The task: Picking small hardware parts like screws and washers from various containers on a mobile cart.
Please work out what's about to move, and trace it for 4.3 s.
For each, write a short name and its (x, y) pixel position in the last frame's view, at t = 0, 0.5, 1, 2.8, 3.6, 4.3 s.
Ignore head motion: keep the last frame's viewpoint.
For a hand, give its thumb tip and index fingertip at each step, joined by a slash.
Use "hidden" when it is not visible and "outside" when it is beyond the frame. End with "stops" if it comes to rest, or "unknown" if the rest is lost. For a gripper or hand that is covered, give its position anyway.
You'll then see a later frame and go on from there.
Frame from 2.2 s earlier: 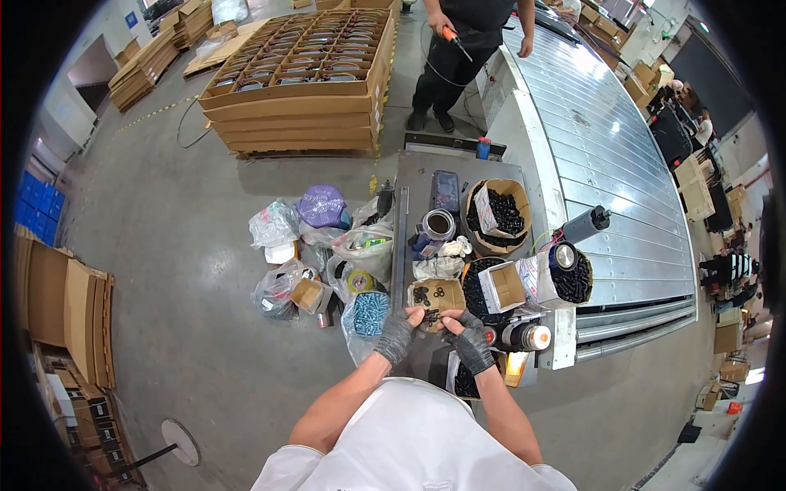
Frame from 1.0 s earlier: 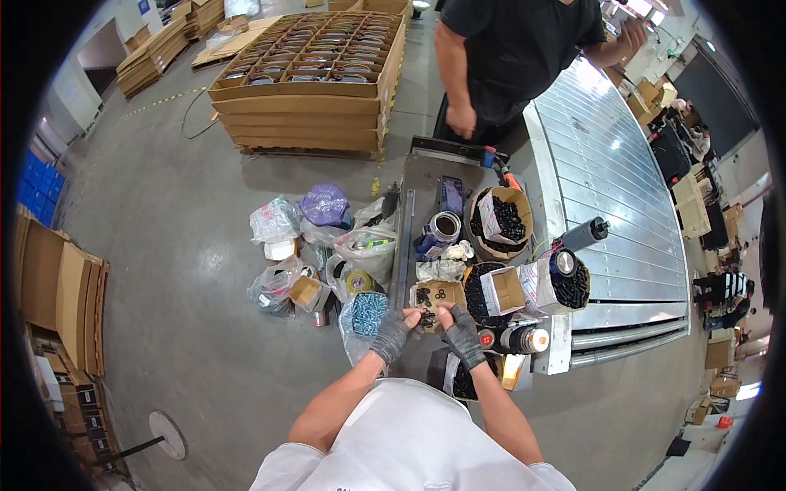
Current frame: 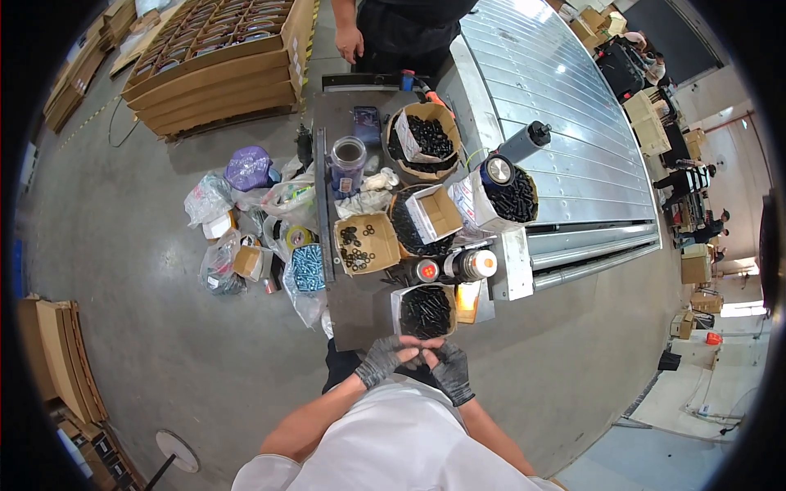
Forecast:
black screws with washers: (420, 347) (441, 322) hidden hidden hidden hidden
black screws with washers: hidden hidden hidden hidden (352, 308) (320, 294)
left hand: (416, 351)/(420, 344) (399, 364)/(398, 357) (383, 366)/(381, 360) (381, 297)/(376, 284) (347, 310)/(349, 302) (325, 299)/(326, 292)
right hand: (426, 350)/(426, 344) (442, 327)/(442, 321) (414, 315)/(405, 307) (432, 347)/(432, 342) (358, 313)/(361, 306) (360, 262)/(367, 257)

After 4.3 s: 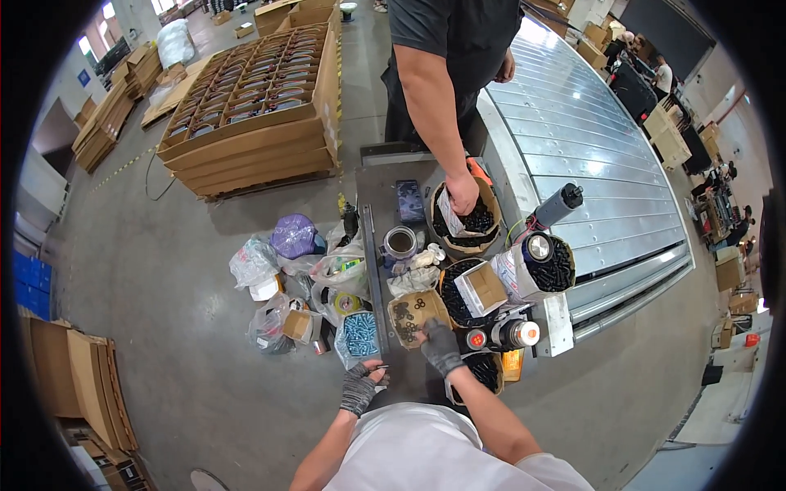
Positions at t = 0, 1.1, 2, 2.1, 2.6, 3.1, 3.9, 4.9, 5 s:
black screws with washers: (378, 367) (400, 334) (413, 324) (415, 324) (418, 325) (386, 349) (368, 375) (376, 365) (380, 357)
left hand: (383, 372)/(384, 365) (397, 339)/(396, 329) (407, 329)/(406, 322) (407, 328)/(408, 322) (411, 325)/(413, 320) (378, 345)/(386, 342) (362, 369)/(368, 368) (371, 360)/(378, 357) (374, 355)/(381, 351)
right hand: (415, 336)/(420, 331) (431, 327)/(427, 324) (427, 328)/(429, 323) (427, 329)/(429, 324) (425, 331)/(428, 327) (429, 323)/(430, 319) (406, 328)/(403, 324) (412, 321)/(416, 319) (413, 324)/(414, 323)

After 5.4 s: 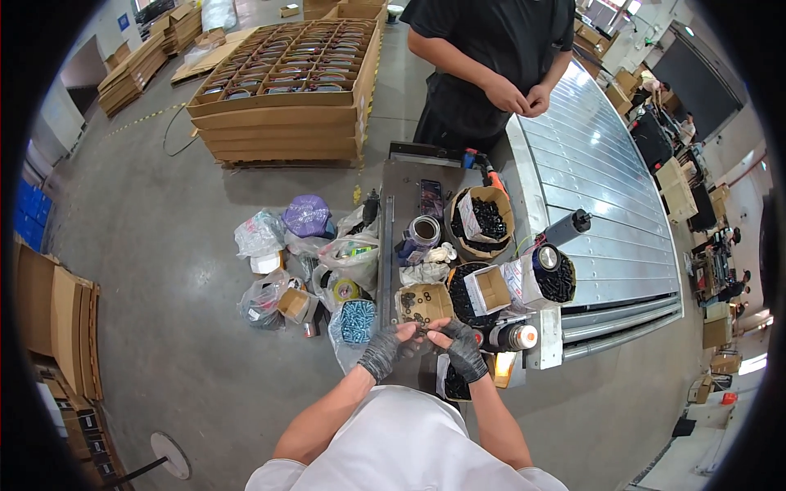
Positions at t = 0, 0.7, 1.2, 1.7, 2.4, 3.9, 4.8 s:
black screws with washers: (421, 328) (440, 365) (448, 408) (462, 400) (446, 362) hidden hidden
left hand: (410, 327)/(417, 327) (433, 358)/(438, 364) (444, 402)/(449, 403) (455, 408)/(456, 400) (412, 434)/(411, 430) (524, 384)/(521, 389) (650, 370)/(647, 371)
right hand: (432, 334)/(431, 328) (448, 368)/(449, 359) (452, 412)/(453, 407) (470, 403)/(470, 397) (450, 370)/(445, 363) (567, 435)/(563, 433) (631, 430)/(628, 432)

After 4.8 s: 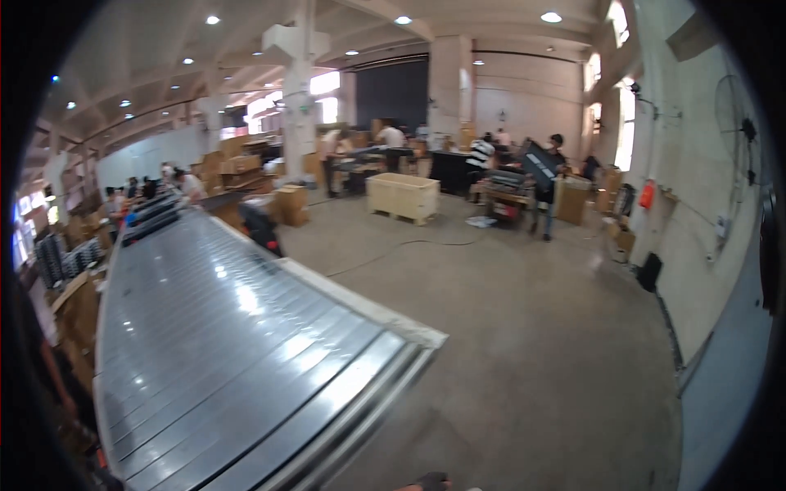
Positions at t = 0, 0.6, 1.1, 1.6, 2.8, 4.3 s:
left hand: (441, 485)/(442, 483) (459, 401)/(456, 404) (482, 364)/(483, 368) (509, 364)/(510, 366) (496, 358)/(497, 360) (390, 276)/(392, 280)
right hand: outside (543, 344)/(542, 349) (553, 377)/(556, 380) (563, 343)/(567, 342) (524, 338)/(527, 338) (419, 270)/(419, 271)

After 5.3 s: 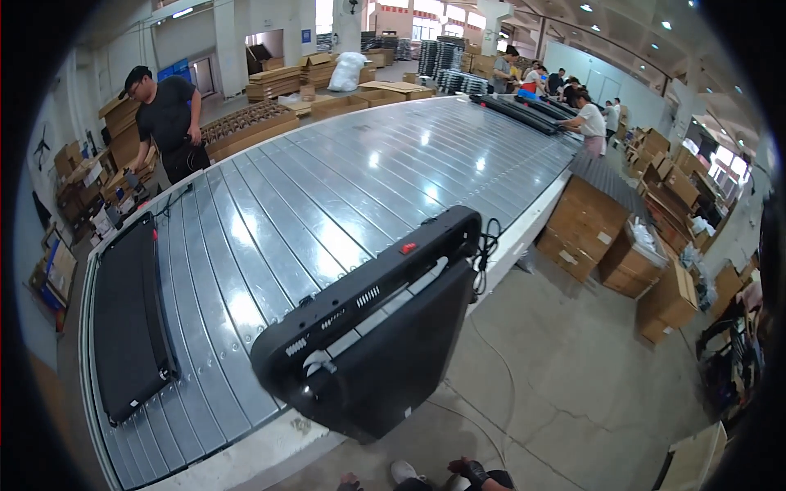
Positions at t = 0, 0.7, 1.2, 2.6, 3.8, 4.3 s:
black treadmill deck: (381, 338) (317, 287) (379, 232) (352, 153) stops
left hand: (343, 475)/(350, 473) (358, 417)/(358, 413) (397, 437)/(398, 433) (466, 321)/(445, 323) unknown
right hand: (453, 451)/(442, 458) (435, 352)/(435, 357) (495, 336)/(499, 344) (507, 251)/(495, 268) unknown

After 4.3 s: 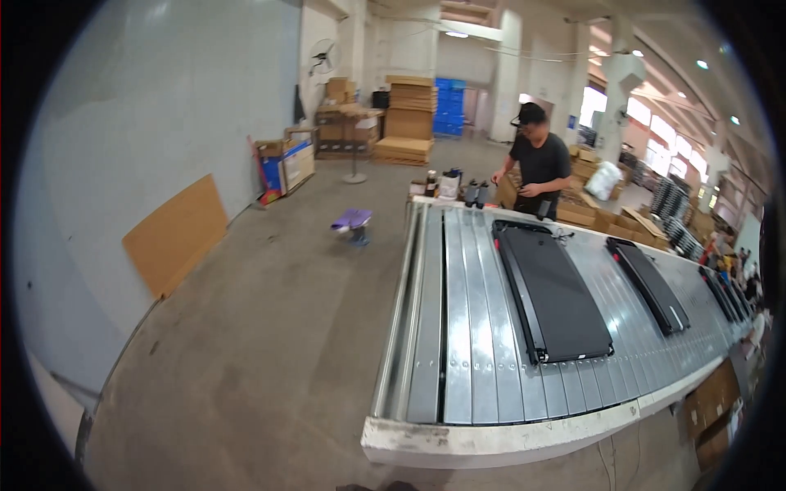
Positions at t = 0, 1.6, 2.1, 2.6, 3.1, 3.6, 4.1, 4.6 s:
left hand: outside (309, 236)/(307, 237) (340, 214)/(337, 215) (384, 187)/(383, 188) (413, 178)/(416, 179) (417, 190)/(421, 192) (414, 190)/(416, 191) (414, 184)/(416, 185)
right hand: outside (340, 207)/(337, 211) (369, 183)/(367, 186) (392, 170)/(391, 173) (408, 167)/(407, 169) (400, 164)/(400, 166) (406, 168)/(405, 169) (410, 170)/(409, 171)

